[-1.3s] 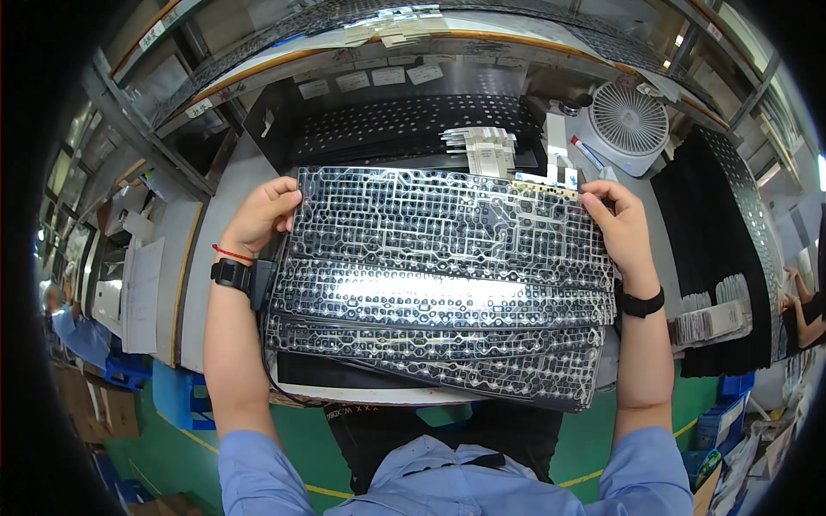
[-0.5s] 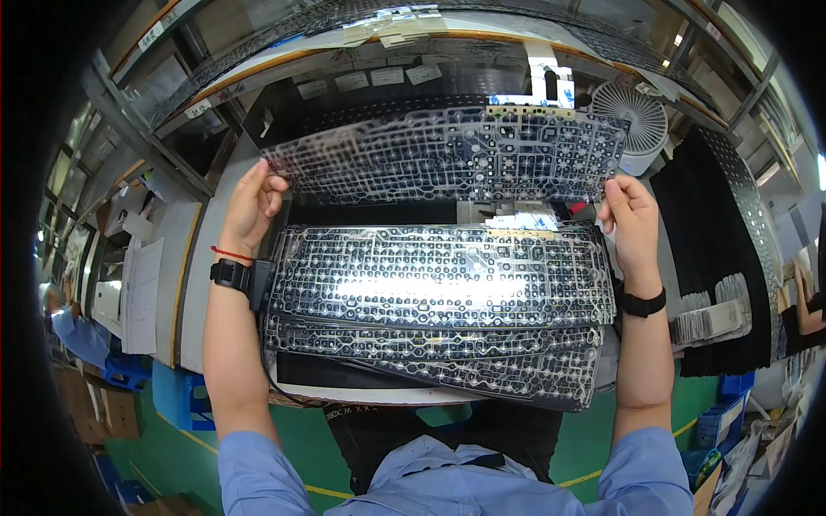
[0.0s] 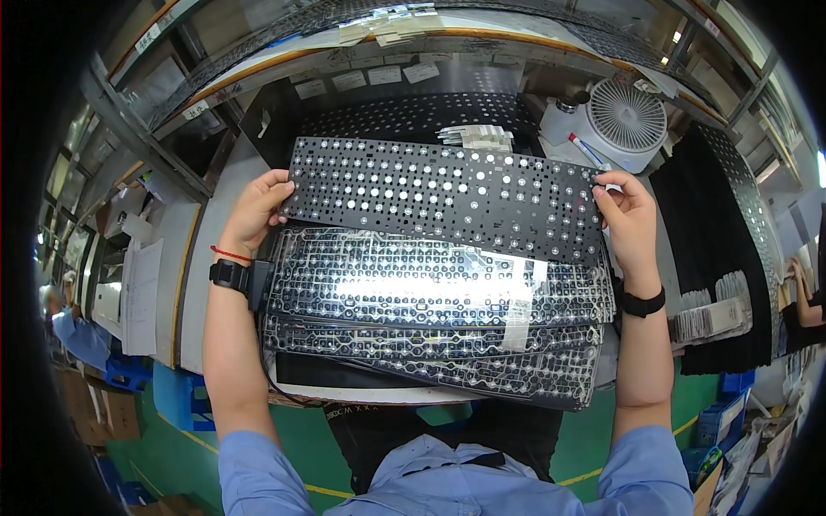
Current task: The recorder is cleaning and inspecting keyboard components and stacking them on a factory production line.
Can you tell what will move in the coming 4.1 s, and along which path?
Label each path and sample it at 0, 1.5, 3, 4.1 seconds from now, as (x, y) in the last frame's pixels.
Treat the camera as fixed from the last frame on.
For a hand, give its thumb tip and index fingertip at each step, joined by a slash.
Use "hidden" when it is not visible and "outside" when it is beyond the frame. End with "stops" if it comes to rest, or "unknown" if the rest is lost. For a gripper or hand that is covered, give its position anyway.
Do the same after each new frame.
keyboard membrane sheet: (447, 191) (409, 117) (409, 117) hidden
keyboard membrane sheet: (441, 281) (445, 244) (448, 156) (407, 117)
keyboard membrane sheet: hidden (439, 309) (439, 309) (436, 256)
left hand: (290, 183)/(297, 179) (297, 198)/(307, 185) (261, 162)/(276, 171) (263, 166)/(279, 159)
right hand: (596, 191)/(595, 179) (580, 211)/(580, 203) (613, 178)/(606, 177) (561, 244)/(560, 212)

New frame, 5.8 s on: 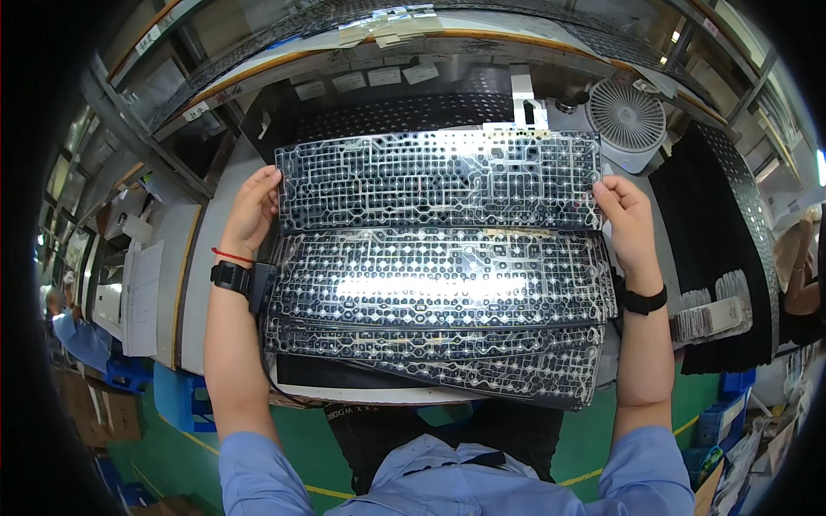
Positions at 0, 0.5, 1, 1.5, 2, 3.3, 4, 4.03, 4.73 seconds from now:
keyboard membrane sheet: (439, 179) (448, 202) (447, 187) (406, 116) (406, 116) (406, 116) (406, 116) (406, 116) hidden
keyboard membrane sheet: (439, 277) (439, 277) (439, 277) (439, 277) (442, 269) (445, 217) (449, 153) (450, 154) (429, 128)
left hand: (274, 172)/(282, 175) (268, 165)/(286, 170) (294, 181)/(304, 180) (261, 164)/(276, 156) (283, 173)/(303, 171) (299, 193)/(302, 199) (267, 165)/(276, 176) (268, 164)/(278, 172) (272, 172)/(282, 166)
right hand: (597, 186)/(588, 188) (613, 182)/(600, 180) (594, 196)/(593, 176) (567, 260)/(565, 203) (573, 218)/(574, 209) (597, 185)/(595, 184) (611, 180)/(604, 187) (615, 180)/(607, 185) (606, 185)/(604, 165)

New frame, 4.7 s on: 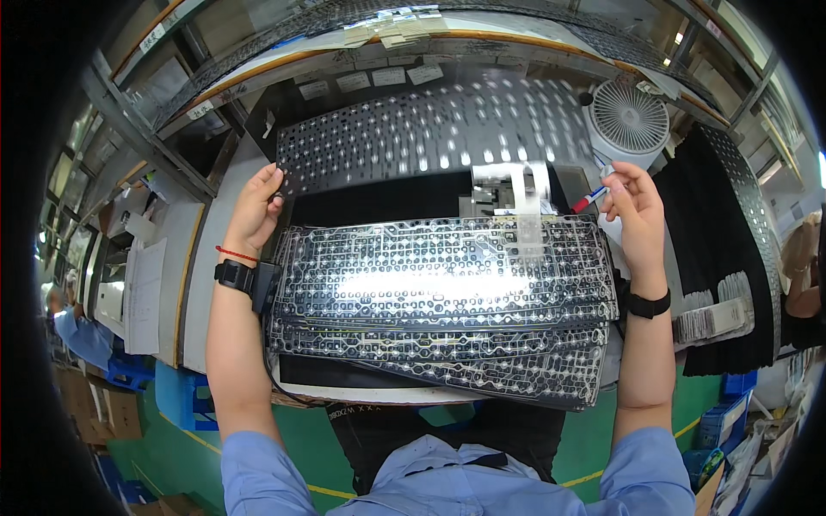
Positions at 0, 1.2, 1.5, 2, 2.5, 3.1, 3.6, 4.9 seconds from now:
keyboard membrane sheet: (436, 129) (412, 115) (412, 115) (412, 115) (412, 115) hidden hidden hidden
keyboard membrane sheet: (445, 270) (458, 214) (447, 178) (449, 156) (452, 190) (413, 117) stops
keyboard membrane sheet: hidden (445, 282) (445, 282) (445, 282) (445, 282) (445, 276) (452, 245) (450, 180)
left hand: (278, 170)/(288, 165) (307, 193)/(316, 193) (295, 178)/(301, 177) (273, 167)/(283, 173) (298, 181)/(305, 177) (274, 163)/(288, 156) (294, 179)/(313, 183) (289, 169)/(296, 178)
right hand: (611, 187)/(609, 167) (610, 183)/(606, 181) (607, 181)/(598, 177) (615, 182)/(605, 183) (601, 193)/(603, 177) (571, 257)/(574, 224) (592, 194)/(593, 197) (604, 185)/(595, 191)

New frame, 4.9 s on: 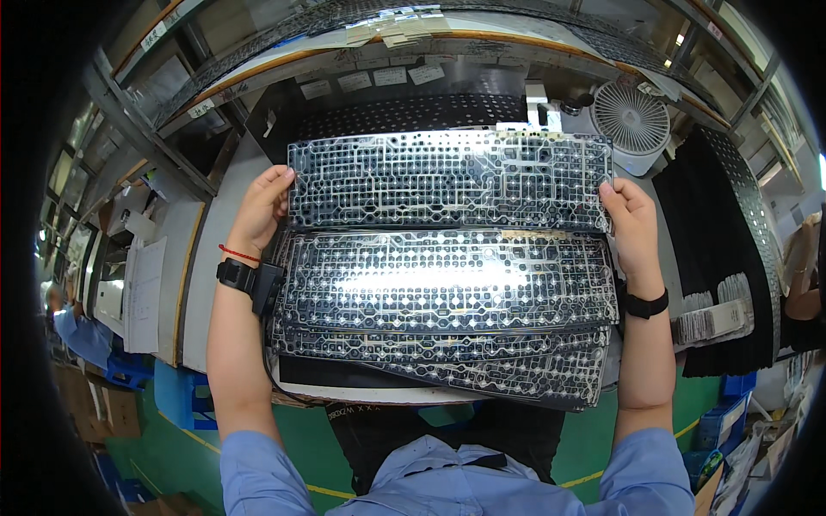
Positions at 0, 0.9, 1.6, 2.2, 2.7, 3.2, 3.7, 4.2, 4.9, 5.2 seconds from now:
keyboard membrane sheet: (450, 179) (450, 178) (413, 119) (413, 119) (413, 119) (413, 119) (413, 119) (413, 119) hidden hidden
keyboard membrane sheet: (445, 280) (445, 280) (447, 277) (457, 238) (450, 227) (447, 203) (446, 188) (454, 200) (417, 116) (417, 116)
keyboard membrane sheet: hidden hidden hidden hidden (450, 286) (450, 286) (450, 286) (450, 286) (450, 286) (460, 270)
left hand: (288, 169)/(295, 177) (295, 174)/(303, 176) (284, 169)/(301, 164) (309, 196)/(319, 186) (300, 179)/(312, 180) (298, 173)/(305, 176) (287, 167)/(294, 176) (280, 162)/(289, 163) (273, 167)/(282, 158) (279, 167)/(293, 160)
right hand: (604, 185)/(596, 191) (603, 192)/(602, 172) (569, 238)/(571, 225) (590, 200)/(589, 200) (589, 200)/(589, 199) (602, 186)/(596, 182) (602, 187)/(594, 189) (617, 189)/(612, 184) (591, 196)/(589, 180) (570, 234)/(575, 227)

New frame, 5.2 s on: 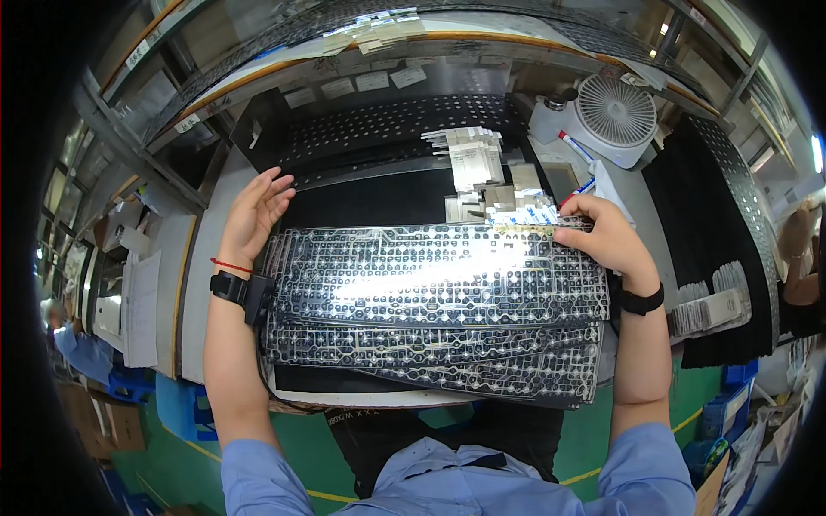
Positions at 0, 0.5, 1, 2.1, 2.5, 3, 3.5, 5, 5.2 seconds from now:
keyboard membrane sheet: (438, 273) (441, 251) (431, 243) (429, 175) (432, 168) (431, 198) (398, 127) (388, 114) (388, 114)
keyboard membrane sheet: hidden hidden hidden (433, 267) (433, 267) (433, 267) (433, 267) (428, 177) (427, 154)
left hand: (265, 177)/(280, 170) (292, 206)/(302, 194) (287, 190)/(295, 194) (278, 178)/(288, 180) (259, 171)/(273, 174) (286, 187)/(296, 174) (264, 178)/(274, 169) (275, 175)/(285, 179) (258, 178)/(269, 186)
right hand: (557, 231)/(563, 223) (571, 209)/(573, 200) (564, 218)/(561, 202) (588, 180)/(581, 177) (605, 175)/(597, 177) (587, 189)/(590, 175) (592, 180)/(590, 164) (592, 180)/(582, 182) (599, 176)/(591, 175)

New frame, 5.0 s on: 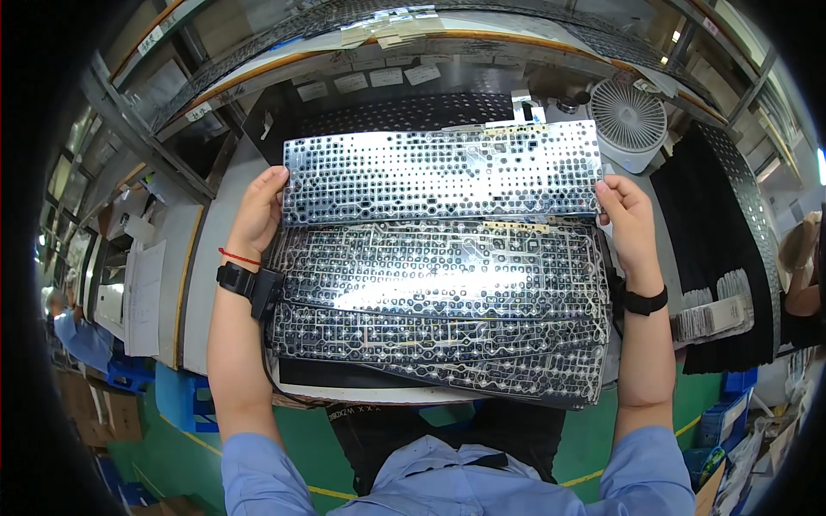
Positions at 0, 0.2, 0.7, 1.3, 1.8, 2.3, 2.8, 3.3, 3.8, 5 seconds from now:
keyboard membrane sheet: (441, 174) (442, 152) (448, 191) (409, 117) stops
keyboard membrane sheet: (443, 268) (443, 268) (443, 268) (443, 268) (446, 251) (442, 259) (448, 229) (450, 203) (441, 172) (446, 165)
left hand: (284, 168)/(294, 172) (267, 171)/(278, 179) (293, 177)/(304, 169) (268, 166)/(278, 156) (297, 182)/(312, 179) (296, 180)/(314, 180) (300, 187)/(314, 188) (300, 184)/(306, 186) (285, 174)/(294, 176) (283, 169)/(292, 174)
right hand: (601, 183)/(592, 185) (609, 180)/(600, 178) (600, 187)/(602, 168) (581, 201)/(581, 201) (582, 200)/(585, 202) (566, 239)/(573, 232) (587, 194)/(587, 202) (607, 180)/(606, 175) (595, 186)/(587, 190) (603, 181)/(598, 187)

